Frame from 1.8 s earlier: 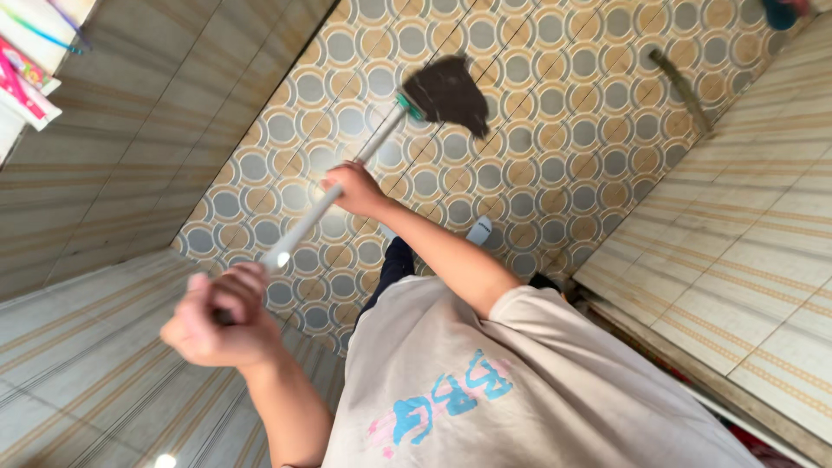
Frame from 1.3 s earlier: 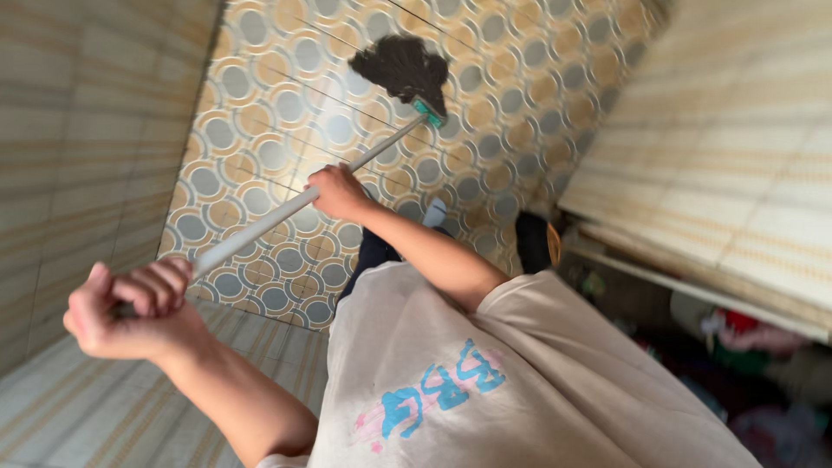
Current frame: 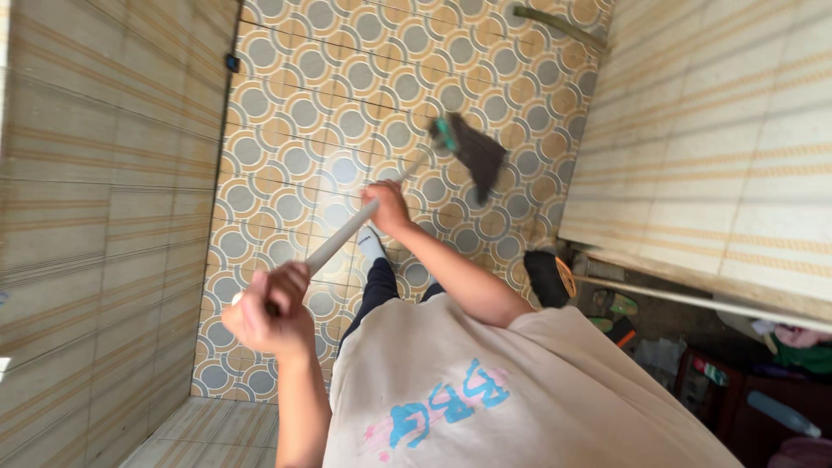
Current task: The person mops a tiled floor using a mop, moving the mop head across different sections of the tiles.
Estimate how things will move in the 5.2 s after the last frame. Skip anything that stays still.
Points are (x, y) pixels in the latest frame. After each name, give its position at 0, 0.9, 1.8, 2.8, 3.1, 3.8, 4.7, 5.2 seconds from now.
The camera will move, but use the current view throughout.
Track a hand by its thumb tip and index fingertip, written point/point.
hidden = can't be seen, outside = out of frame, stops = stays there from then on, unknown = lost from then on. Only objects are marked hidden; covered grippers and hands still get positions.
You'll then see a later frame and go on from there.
white-handled mop with dark strings: (390, 189) (419, 107) (304, 311) (316, 338) (351, 249) (252, 293) (193, 305) (237, 143)
left hand: (255, 280)/(272, 317) (320, 115)/(335, 155) outside/(373, 452) (356, 271)/(362, 269) (377, 157)/(385, 161) (315, 188)/(321, 188) (238, 203)/(206, 205) (249, 2)/(253, 14)
right hand: (366, 198)/(366, 199) (406, 123)/(412, 121) (319, 306)/(326, 293) (365, 234)/(374, 247) (424, 113)/(432, 119) (311, 183)/(322, 179) (235, 189)/(248, 167) outside

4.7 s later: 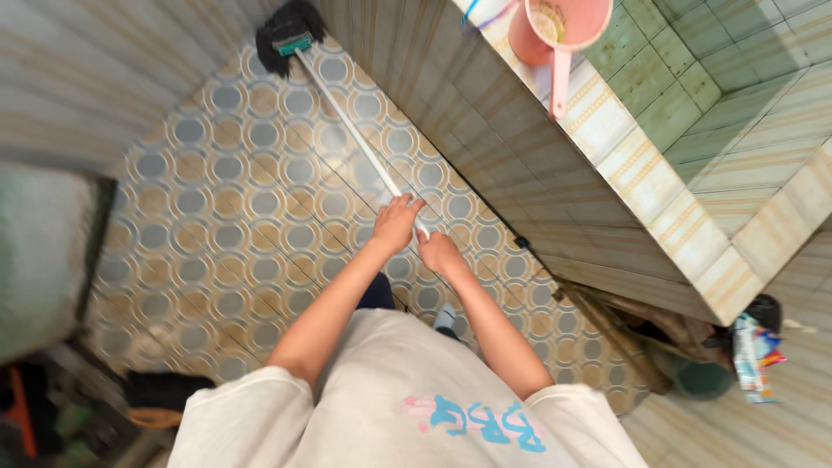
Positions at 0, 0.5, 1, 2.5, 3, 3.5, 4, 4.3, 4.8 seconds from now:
white-handled mop with dark strings: (351, 130) (447, 266) (390, 219) (523, 275) (462, 180) (394, 100) (453, 226) (494, 291) (419, 251)
left hand: (407, 227)/(421, 203) (527, 338)/(520, 332) (457, 316)/(461, 282) (581, 350)/(580, 332) (544, 294)/(534, 264) (477, 230)/(461, 205) (514, 278)/(514, 245) (541, 328)/(539, 315) (487, 319)/(472, 286)
right hand: (419, 231)/(430, 246) (556, 370)/(573, 393) (473, 310)/(482, 323) (637, 398)/(623, 380) (542, 264)/(535, 263) (462, 175)/(459, 178) (563, 306)/(556, 298) (630, 388)/(618, 372) (506, 312)/(502, 302)

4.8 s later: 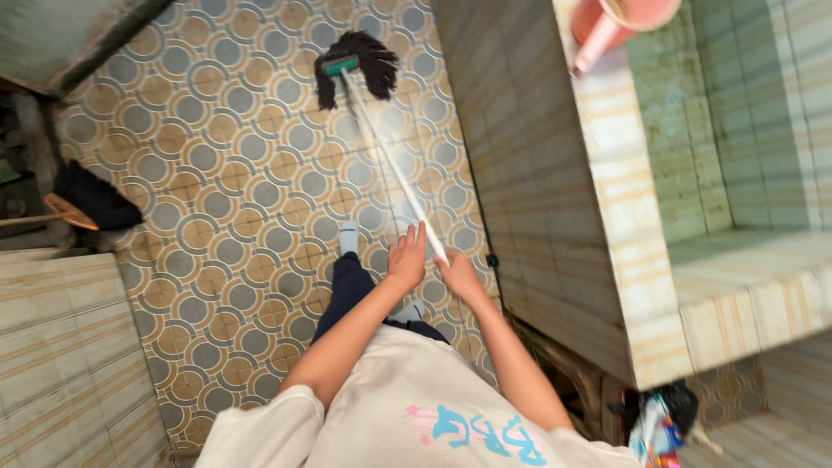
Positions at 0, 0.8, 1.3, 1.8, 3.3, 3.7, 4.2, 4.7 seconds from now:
white-handled mop with dark strings: (390, 159) (321, 47) (357, 227) (312, 182) (287, 212) (230, 123) (190, 91) (266, 231)
left hand: (417, 264)/(421, 225) (362, 190)/(351, 156) (412, 292)/(417, 278) (371, 280)/(374, 243) (361, 295)/(358, 260) (299, 259)/(287, 227) (266, 230)/(249, 200) (347, 283)/(344, 255)
right hand: (437, 257)/(440, 252) (370, 158)/(378, 162) (424, 352)/(434, 348) (368, 288)/(373, 275) (362, 328)/(375, 313) (296, 210)/(306, 208) (257, 179)/(271, 176) (341, 342)/(363, 313)

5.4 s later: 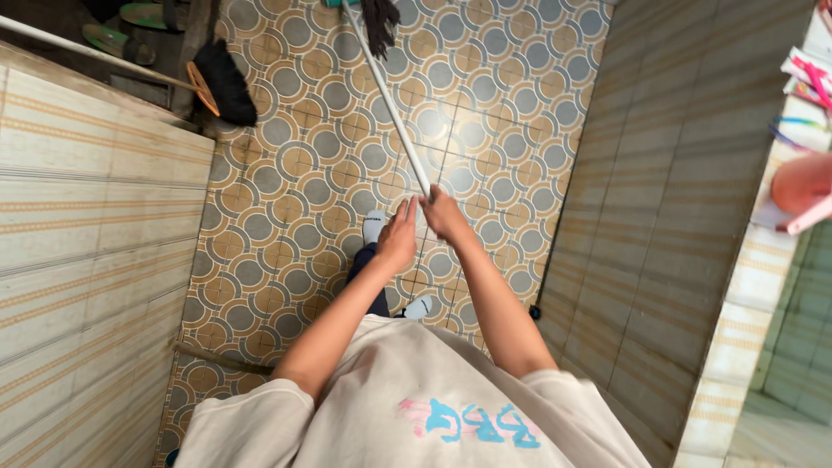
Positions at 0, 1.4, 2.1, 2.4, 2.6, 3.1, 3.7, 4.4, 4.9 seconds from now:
white-handled mop with dark strings: (386, 94) (328, 103) (369, 203) (324, 138) (321, 108) (405, 187) (441, 175) (452, 124) (485, 242)
left hand: (405, 238)/(413, 197) (390, 231)/(379, 184) (422, 276)/(419, 236) (393, 247)/(380, 206) (375, 227)/(360, 190) (448, 271)/(451, 242) (465, 268)/(472, 254) (451, 248)/(453, 225) (495, 332)/(516, 306)
right hand: (421, 194)/(429, 189) (390, 196)/(400, 187) (451, 327)/(463, 299) (401, 250)/(407, 224) (389, 207)/(393, 189) (475, 332)/(476, 306) (473, 312)/(479, 293) (476, 255)/(481, 239) (511, 402)/(518, 374)

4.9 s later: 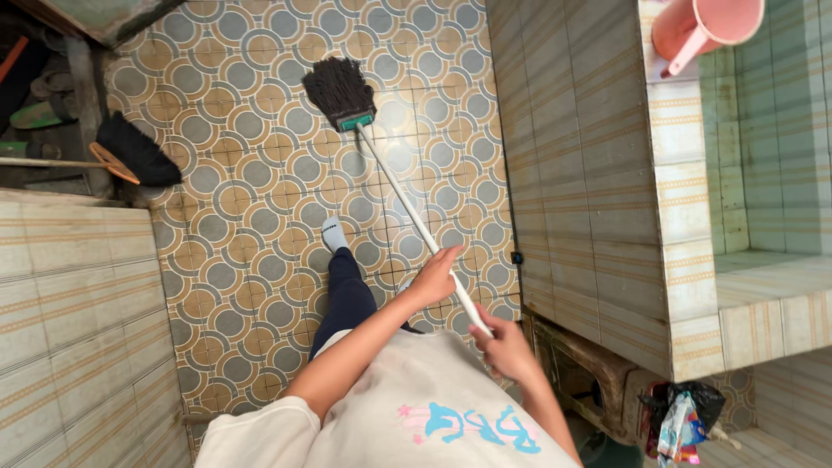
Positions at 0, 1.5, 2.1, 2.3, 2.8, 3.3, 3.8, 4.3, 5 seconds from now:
white-handled mop with dark strings: (400, 195) (196, 71) (309, 36) (402, 2) (391, 15) (157, 82) (166, 123) (404, 70) (178, 59)
left hand: (448, 278)/(458, 245) (70, 167)/(105, 177) (91, 76)/(142, 106) outside outside/(298, 27) outside/(28, 197) outside (302, 10)/(317, 44) outside
right hand: (471, 331)/(474, 306) (210, 143)/(201, 124) (305, 97)/(300, 95) (385, 48)/(390, 50) (377, 56)/(390, 64) (166, 147)/(190, 147) (174, 188)/(167, 189) (395, 96)/(406, 107) (177, 130)/(202, 138)

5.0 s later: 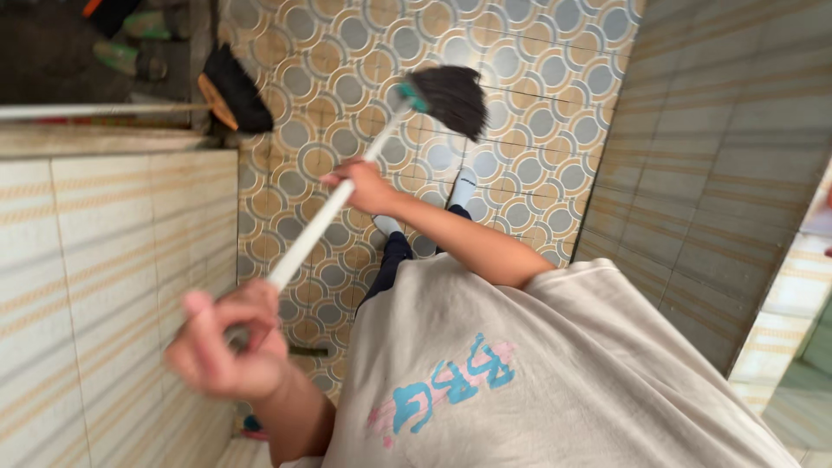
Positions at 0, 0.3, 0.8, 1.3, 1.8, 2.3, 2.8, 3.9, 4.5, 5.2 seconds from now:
white-handled mop with dark strings: (363, 164) (297, 202) (436, 136) (582, 90) (584, 70) outside outside outside outside (580, 21)
left hand: (186, 307)/(226, 330) (48, 426)/(142, 430) (289, 215)/(318, 225) (609, 154)/(600, 182) (728, 216)/(700, 223) outside outside outside/(274, 26) outside outside/(509, 5)
right hand: (324, 183)/(342, 189) (283, 243)/(278, 237) (409, 160)/(403, 152) (546, 96)/(543, 96) (545, 98)/(563, 108) outside outside (351, 16)/(343, 8) outside (542, 39)/(535, 30)

